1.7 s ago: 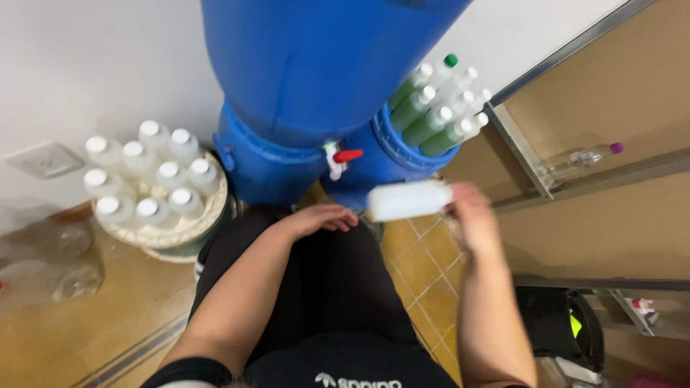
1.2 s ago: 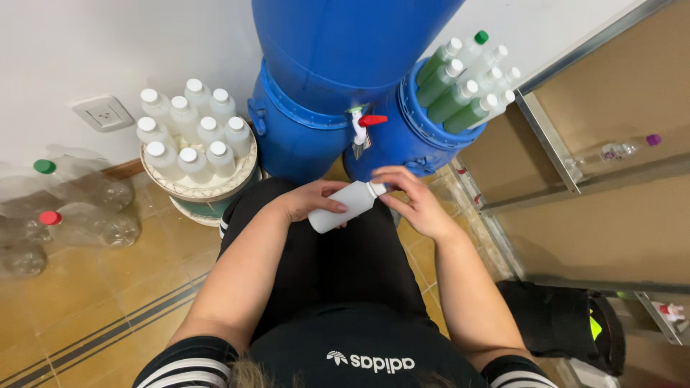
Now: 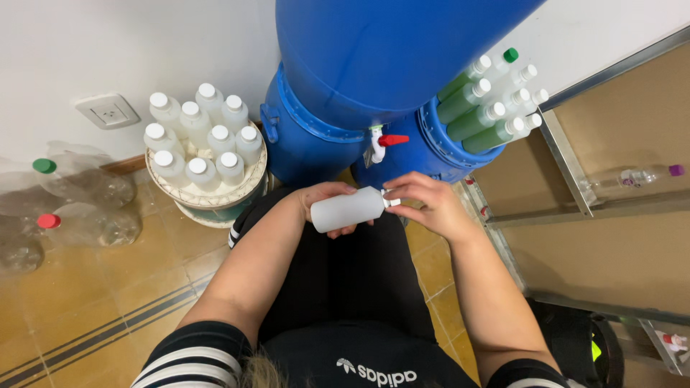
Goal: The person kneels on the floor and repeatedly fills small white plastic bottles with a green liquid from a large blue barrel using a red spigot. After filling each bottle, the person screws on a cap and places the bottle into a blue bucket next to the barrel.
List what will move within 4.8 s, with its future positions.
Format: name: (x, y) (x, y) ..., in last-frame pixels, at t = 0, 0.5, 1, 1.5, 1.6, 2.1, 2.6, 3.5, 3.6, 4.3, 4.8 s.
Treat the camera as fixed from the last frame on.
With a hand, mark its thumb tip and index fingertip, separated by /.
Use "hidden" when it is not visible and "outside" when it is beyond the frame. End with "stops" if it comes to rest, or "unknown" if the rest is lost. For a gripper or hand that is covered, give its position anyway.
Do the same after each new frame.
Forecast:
small white plastic bottle: (347, 210) (365, 203) (362, 168) stops
white screw cap: (392, 199) (433, 152) hidden hidden hidden hidden hidden hidden hidden hidden hidden
red spigot handle: (394, 140) (394, 140) (392, 140) (385, 151) stops
left hand: (354, 189)/(370, 223) (372, 206)/(374, 194) (363, 185)/(353, 157) (371, 183)/(358, 158) stops
right hand: (384, 211)/(383, 199) (425, 153)/(428, 142) (383, 147)/(409, 141) (376, 136)/(392, 166) stops

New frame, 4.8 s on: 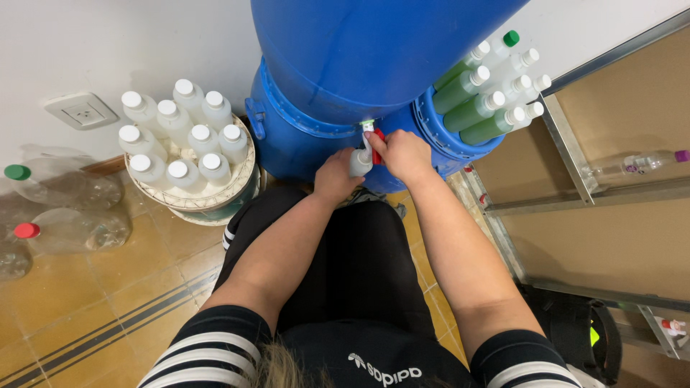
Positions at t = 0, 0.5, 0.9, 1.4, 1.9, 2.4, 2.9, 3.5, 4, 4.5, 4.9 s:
left hand: (364, 177)/(352, 147) (364, 177)/(352, 147) (364, 177)/(352, 146) (362, 177)/(352, 147) (358, 180)/(348, 151) (356, 183)/(347, 156) (354, 182)/(346, 157) (353, 183)/(344, 159) (356, 181)/(347, 154) (360, 178)/(350, 150) (363, 176)/(353, 145)

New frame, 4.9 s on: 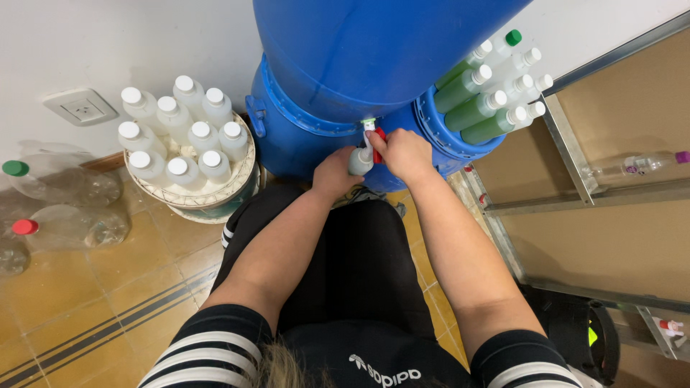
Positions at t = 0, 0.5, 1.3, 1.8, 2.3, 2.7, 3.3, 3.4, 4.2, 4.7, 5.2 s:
small white plastic bottle: (360, 162) (360, 161) (360, 162) (360, 162) (361, 162) (362, 162) (363, 162) (362, 163) (362, 206) (378, 258) (381, 257)
white screw cap: hidden hidden hidden hidden hidden hidden hidden hidden (380, 213) (420, 305) (411, 267)
red spigot handle: (378, 144) (378, 145) (379, 140) (380, 143) (381, 143) (382, 142) (382, 137) (381, 137) (390, 137) stops
left hand: (364, 176)/(354, 145) (365, 175)/(354, 144) (362, 175)/(354, 146) (364, 178)/(356, 147) (365, 177)/(357, 147) (364, 176)/(356, 146) (366, 176)/(357, 146) (365, 177)/(357, 148) (382, 237)/(372, 192) (389, 300)/(391, 251) (392, 300)/(391, 249)
right hand: (369, 129)/(388, 161) (370, 130)/(389, 161) (368, 152)/(391, 158) (368, 165)/(391, 152) (374, 165)/(392, 150) (380, 165)/(393, 144) (392, 131)/(391, 131) (394, 130)/(393, 131) (367, 225)/(378, 209) (427, 334)/(413, 328) (400, 269)/(438, 274)

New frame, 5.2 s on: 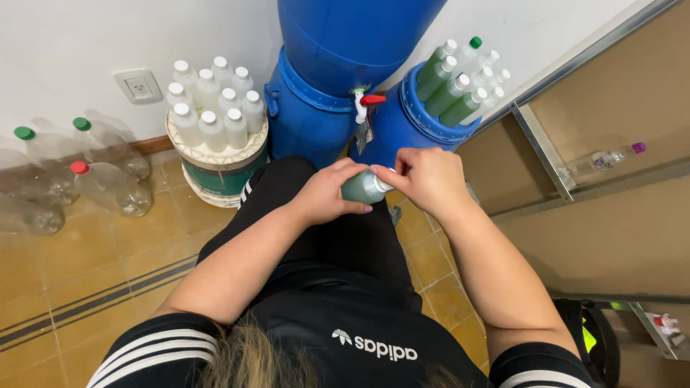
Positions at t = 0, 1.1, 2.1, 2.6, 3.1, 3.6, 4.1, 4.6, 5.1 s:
small white plastic bottle: (363, 188) (379, 172) (525, 8) (484, 41) (465, 65) stops
white screw cap: (385, 181) (396, 176) (562, 12) (505, 38) (486, 49) (467, 59) stops
small white plastic bottle: (466, 57) (466, 57) (466, 57) (466, 57) (466, 57) (466, 57) outside (369, 179) (358, 198)
green screw cap: (475, 42) (475, 42) (475, 42) (475, 42) (475, 42) (475, 42) outside (400, 151) (401, 174)
left hand: (369, 212)/(370, 172) (376, 207)/(385, 166) (344, 173)/(339, 135) (326, 195)/(323, 162) (322, 197)/(321, 170) (320, 192)/(317, 169) (334, 185)/(333, 163) (380, 195)/(381, 164) (370, 211)/(379, 180)
right hand: (373, 171)/(404, 180) (398, 182)/(399, 146) (546, 17)/(559, 21) (495, 39)/(507, 47) (461, 65)/(473, 68) (475, 44)/(489, 39) outside/(571, 6) (393, 157)/(390, 145) (400, 186)/(387, 172)

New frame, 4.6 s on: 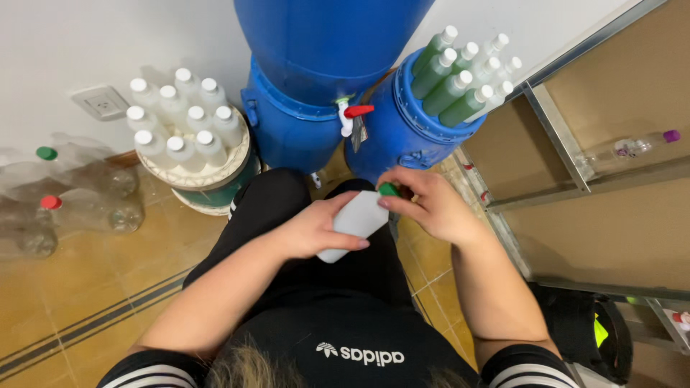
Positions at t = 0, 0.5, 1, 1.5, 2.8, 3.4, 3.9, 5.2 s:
small white plastic bottle: (354, 224) (343, 244) (318, 239) (341, 158) (344, 149) stops
green screw cap: (388, 191) (385, 233) (401, 212) hidden hidden hidden hidden hidden
left hand: (366, 243)/(369, 198) (355, 265)/(367, 219) (315, 247)/(344, 234) (349, 174)/(338, 146) (353, 159)/(340, 134) stops
right hand: (379, 201)/(375, 186) (386, 248)/(369, 233) (393, 220)/(387, 206) (371, 136)/(382, 115) (344, 123)/(370, 143) stops

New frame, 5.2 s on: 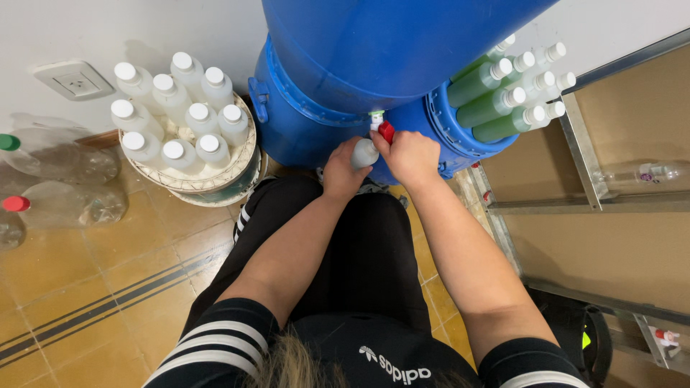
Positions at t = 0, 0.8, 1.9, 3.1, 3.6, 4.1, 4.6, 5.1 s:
left hand: (372, 166)/(359, 136) (374, 166)/(360, 137) (373, 165)/(360, 136) (373, 165)/(361, 136) (369, 166)/(358, 137) (363, 167)/(354, 138) (357, 162)/(352, 138) (354, 163)/(353, 140)

